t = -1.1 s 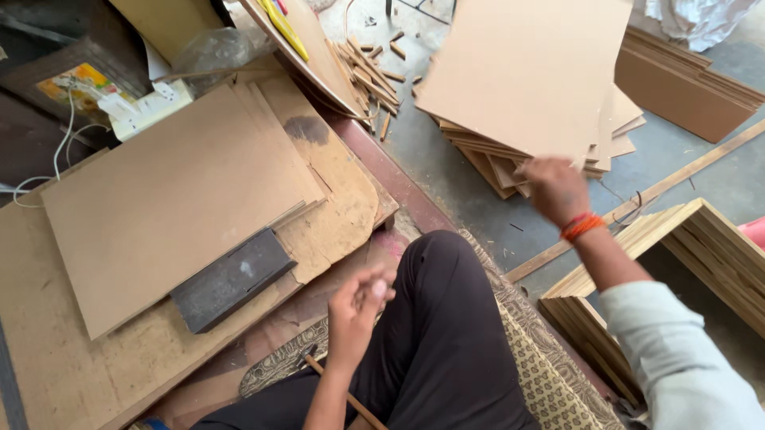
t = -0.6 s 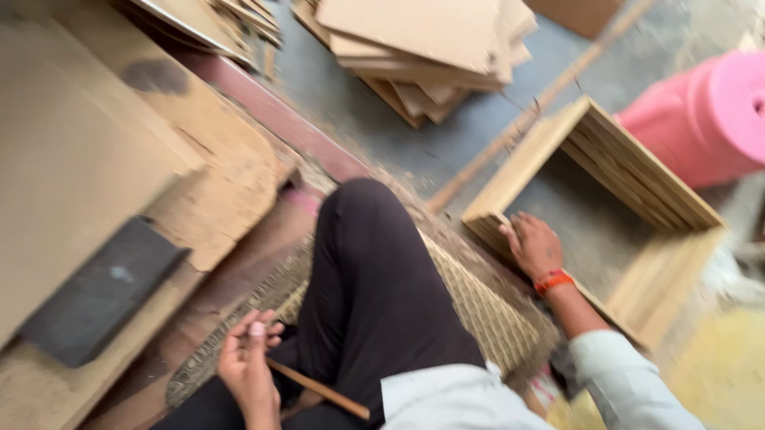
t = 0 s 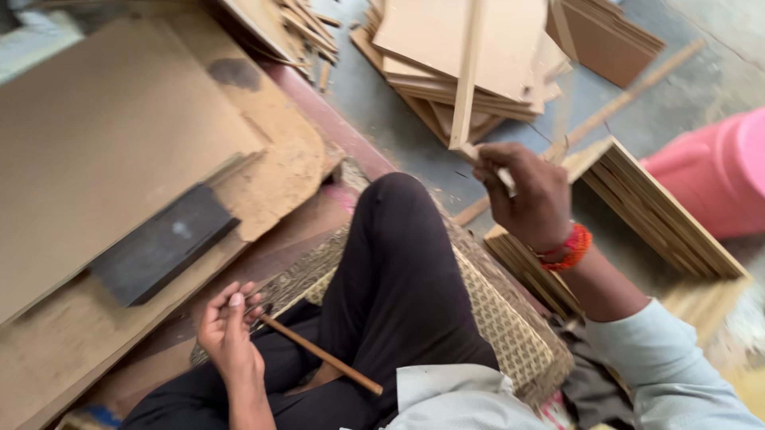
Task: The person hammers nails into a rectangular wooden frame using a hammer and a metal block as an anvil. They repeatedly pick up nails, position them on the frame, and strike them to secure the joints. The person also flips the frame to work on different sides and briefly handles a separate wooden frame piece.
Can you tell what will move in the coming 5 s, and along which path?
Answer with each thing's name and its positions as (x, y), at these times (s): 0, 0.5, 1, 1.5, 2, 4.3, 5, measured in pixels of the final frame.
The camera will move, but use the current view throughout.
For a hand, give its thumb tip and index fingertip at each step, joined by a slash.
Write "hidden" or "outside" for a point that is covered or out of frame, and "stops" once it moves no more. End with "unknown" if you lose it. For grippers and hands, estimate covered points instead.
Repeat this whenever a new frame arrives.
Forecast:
rectangular wooden frame: (516, 84) (247, 208) (54, 393) outside outside outside outside
left hand: (238, 294)/(236, 285) outside outside outside outside unknown
right hand: (488, 171)/(493, 158) (470, 123)/(533, 10) (392, 208)/(394, 139) (428, 150)/(421, 158) (334, 133)/(336, 122) (373, 323)/(351, 288) (211, 216)/(203, 219)

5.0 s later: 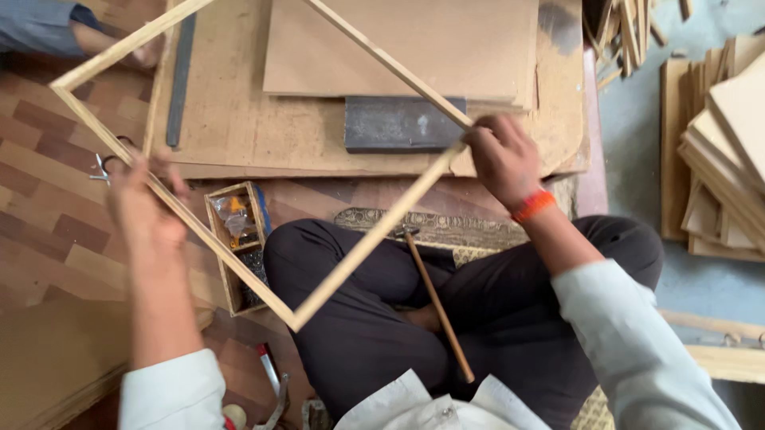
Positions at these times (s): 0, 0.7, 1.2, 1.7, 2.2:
rectangular wooden frame: (263, 137) (249, 115) (206, 47) outside (402, 41)
small hammer with wooden handle: (438, 303) (447, 206) (507, 172) (571, 185) (417, 348)
left hand: (133, 163)/(131, 154) (136, 103)/(145, 97) (46, 62)/(57, 56) outside (434, 133)/(435, 119)
right hand: (473, 139)/(469, 137) (447, 240)/(463, 196) (493, 194)/(507, 173) (540, 231)/(559, 205) (459, 360)/(443, 338)

